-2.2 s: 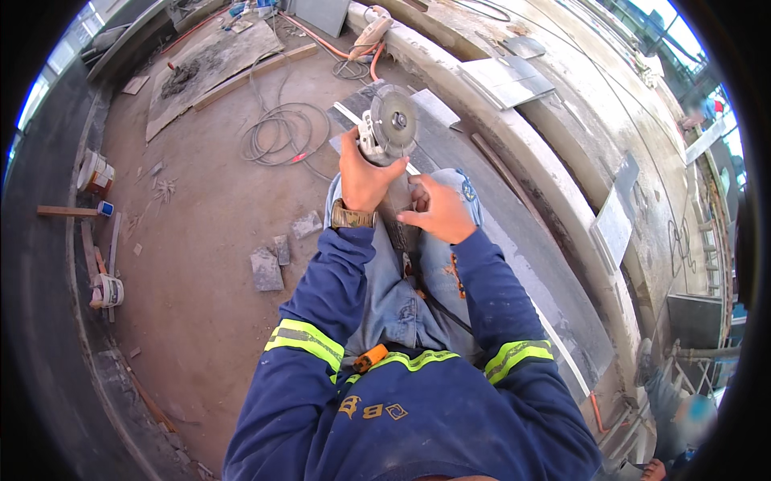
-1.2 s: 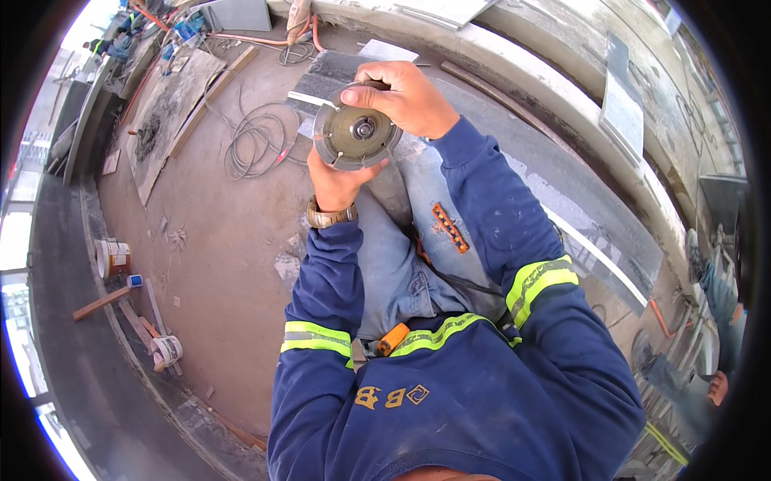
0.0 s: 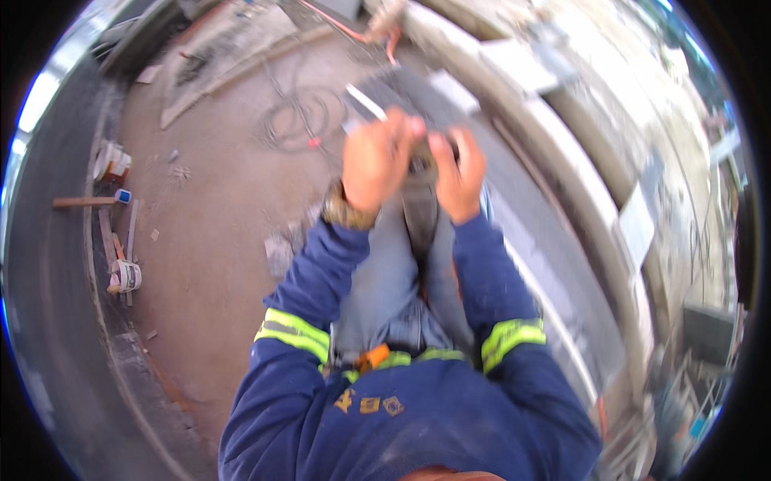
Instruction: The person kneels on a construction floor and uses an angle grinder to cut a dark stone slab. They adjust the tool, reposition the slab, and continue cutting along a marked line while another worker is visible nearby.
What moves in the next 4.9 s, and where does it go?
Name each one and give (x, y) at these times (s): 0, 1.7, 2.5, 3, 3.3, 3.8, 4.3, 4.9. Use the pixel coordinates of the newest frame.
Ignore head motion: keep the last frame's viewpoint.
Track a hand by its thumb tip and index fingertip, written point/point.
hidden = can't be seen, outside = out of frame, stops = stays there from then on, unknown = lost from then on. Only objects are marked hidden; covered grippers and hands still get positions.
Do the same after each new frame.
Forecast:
angle grinder: (419, 204) (438, 215) stops
segmented cutting disc: (419, 159) (441, 133) (448, 129) (450, 133) (451, 128) (456, 132) (452, 130) (482, 115)
metal lock nut: (419, 165) hidden (451, 126) (450, 130) (452, 124) hidden hidden hidden
left hand: (422, 123)/(403, 138) (454, 176)/(432, 151) (460, 175)/(434, 148) stops
right hand: (436, 143)/(440, 137) (436, 129)/(456, 119) (454, 134)/(458, 121) (444, 137)/(451, 116) (453, 135)/(455, 121) (497, 117)/(496, 106) (484, 119)/(486, 129) (510, 122)/(513, 121)

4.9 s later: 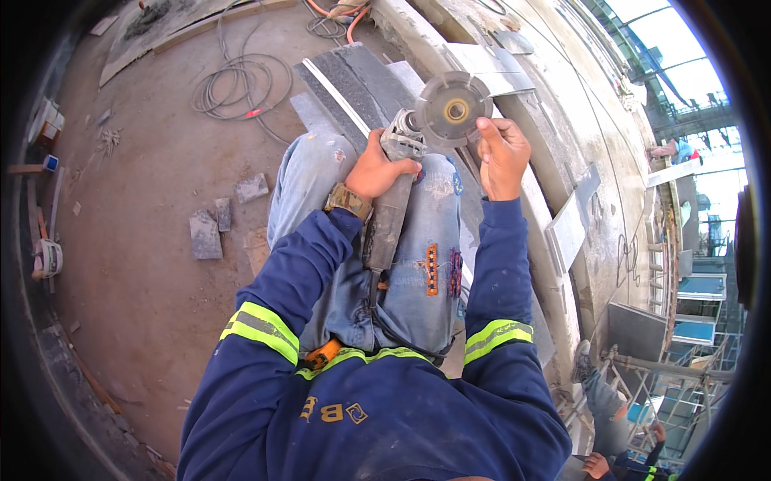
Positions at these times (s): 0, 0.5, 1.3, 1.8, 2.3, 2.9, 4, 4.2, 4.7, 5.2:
segmented cutting disc: (454, 109) (415, 120) (414, 124) (417, 117) (408, 120) (418, 120) stops
metal lock nut: hidden hidden hidden hidden hidden hidden (482, 140) (428, 117) (420, 118) (419, 118)
right hand: (483, 120)/(484, 120) (438, 116)/(445, 112) (423, 130)/(419, 108) (469, 131)/(488, 136) (491, 219)/(495, 206) (420, 138)/(423, 113) (474, 153)/(477, 132) (429, 130)/(423, 107) (421, 130)/(421, 113) (422, 130)/(427, 114)

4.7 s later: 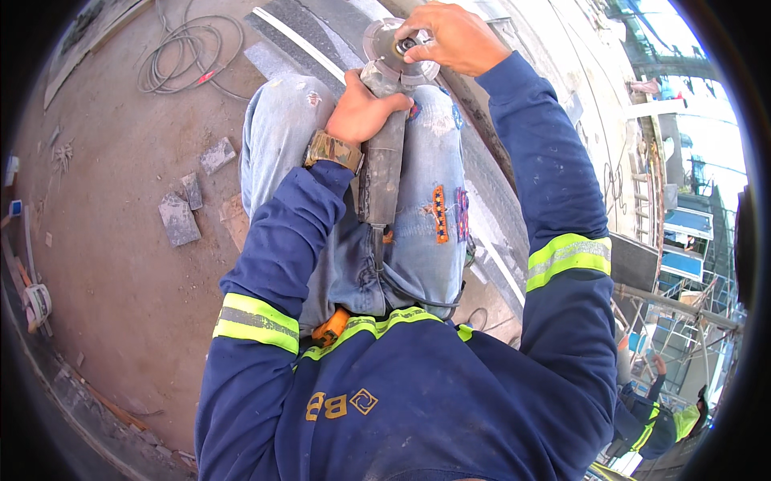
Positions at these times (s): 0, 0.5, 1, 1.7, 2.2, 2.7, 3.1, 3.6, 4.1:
right hand: (409, 59)/(406, 40) (410, 58)/(414, 41) (403, 55)/(424, 40) (415, 50)/(422, 41) (411, 51)/(430, 42) (410, 48)/(427, 38) (420, 50)/(432, 38) (412, 54)/(409, 35) (409, 55)/(404, 37)

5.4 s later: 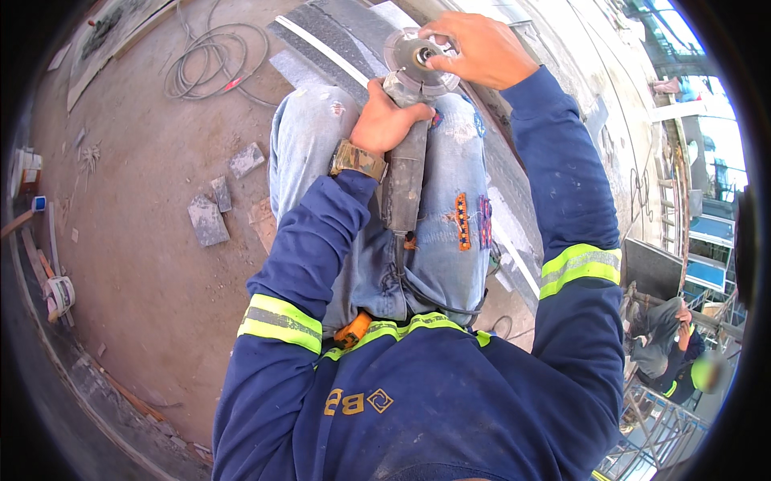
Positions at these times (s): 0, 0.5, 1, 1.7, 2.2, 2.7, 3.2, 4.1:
angle grinder: (407, 153) (407, 152) (407, 153) (406, 153) (409, 154) (401, 138) (402, 125) (405, 140)
segmented cutting disc: (422, 60) (423, 61) (422, 60) (420, 61) (424, 60) (413, 50) (425, 3) (433, 79)
metal lock nut: (425, 55) (426, 56) (425, 55) (422, 56) (429, 56) (427, 46) (461, 7) (429, 82)
left hand: (430, 109)/(390, 87) (430, 110)/(391, 87) (431, 109)/(389, 87) (431, 110)/(387, 87) (432, 108)/(389, 77) (423, 99)/(374, 55) (438, 67)/outside (428, 123)/(409, 52)
right hand: (427, 59)/(434, 40) (428, 64)/(424, 39) (423, 57)/(435, 42) (459, 60)/(450, 48) (432, 63)/(424, 44) (429, 62)/(432, 39) (460, 27)/outside (465, 53)/(466, 48)

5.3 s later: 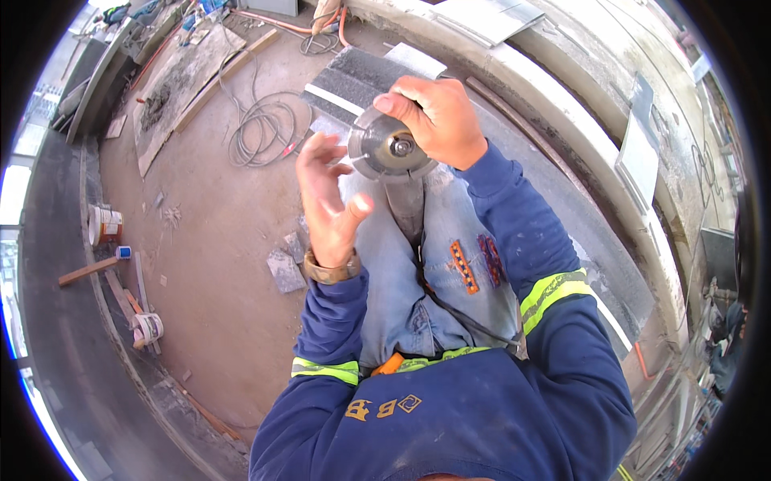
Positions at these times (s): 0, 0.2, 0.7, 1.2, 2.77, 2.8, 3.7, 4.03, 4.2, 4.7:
angle grinder: (404, 195) (403, 209) (411, 200) (421, 199) (295, 111) (295, 116) (369, 112) hidden hidden hidden
blue and white power plug with cord: hidden hidden hidden hidden hidden hidden hidden (568, 364) (568, 364) (549, 371)
left hand: (378, 183)/(342, 131) (343, 126)/(357, 131) (355, 105)/(366, 120) (359, 101)/(366, 124) (268, 87)/(275, 93) (274, 92)/(279, 98) (372, 100)/(346, 117) (467, 80)/(461, 64) (498, 166)/(498, 147) (484, 184)/(485, 170)
right hand: (373, 104)/(392, 105) (363, 104)/(381, 102) (383, 89)/(398, 94) (388, 90)/(403, 96) (511, 296)/(512, 285) (517, 295)/(514, 293) (546, 297)/(548, 299) (518, 292)/(518, 292) (507, 335)/(510, 338) (537, 366)/(541, 383)

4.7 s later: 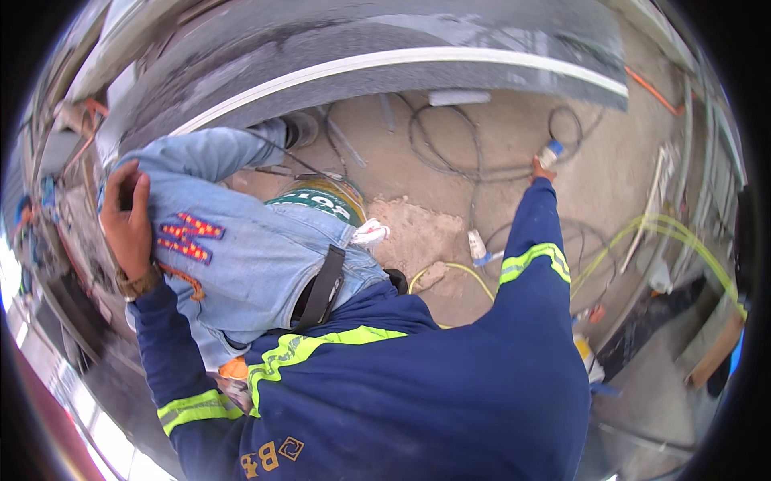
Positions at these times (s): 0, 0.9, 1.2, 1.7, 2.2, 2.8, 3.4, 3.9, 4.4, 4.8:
angle grinder: hidden hidden hidden hidden (121, 176) (121, 176) (121, 176) (121, 176) (121, 176) (132, 133)
blue and white power plug with cord: (549, 154) (509, 173) (216, 95) (126, 329) (146, 301) (178, 340) (223, 361) (247, 344) hidden hidden
blue and white socket connector with cord: (478, 248) (478, 248) (473, 236) (518, 178) (258, 287) (219, 375) (239, 426) (233, 413) hidden hidden
left hand: (144, 178)/(137, 165) (454, 165)/(423, 106) (241, 100)/(216, 70) (185, 203)/(184, 158) (186, 251)/(184, 186) (228, 323)/(174, 259) (237, 396)/(174, 366) (250, 393)/(186, 362) (60, 285)/(63, 284) (62, 248)/(68, 240)
right hand: (532, 155)/(552, 170) (393, 198)/(402, 188) (482, 216)/(490, 222) (529, 168)/(529, 164) (335, 233)/(317, 124) (327, 299)/(221, 223) (317, 421)/(222, 360) (314, 408)/(216, 341) (195, 56)/(203, 30) (160, 129)/(154, 113)

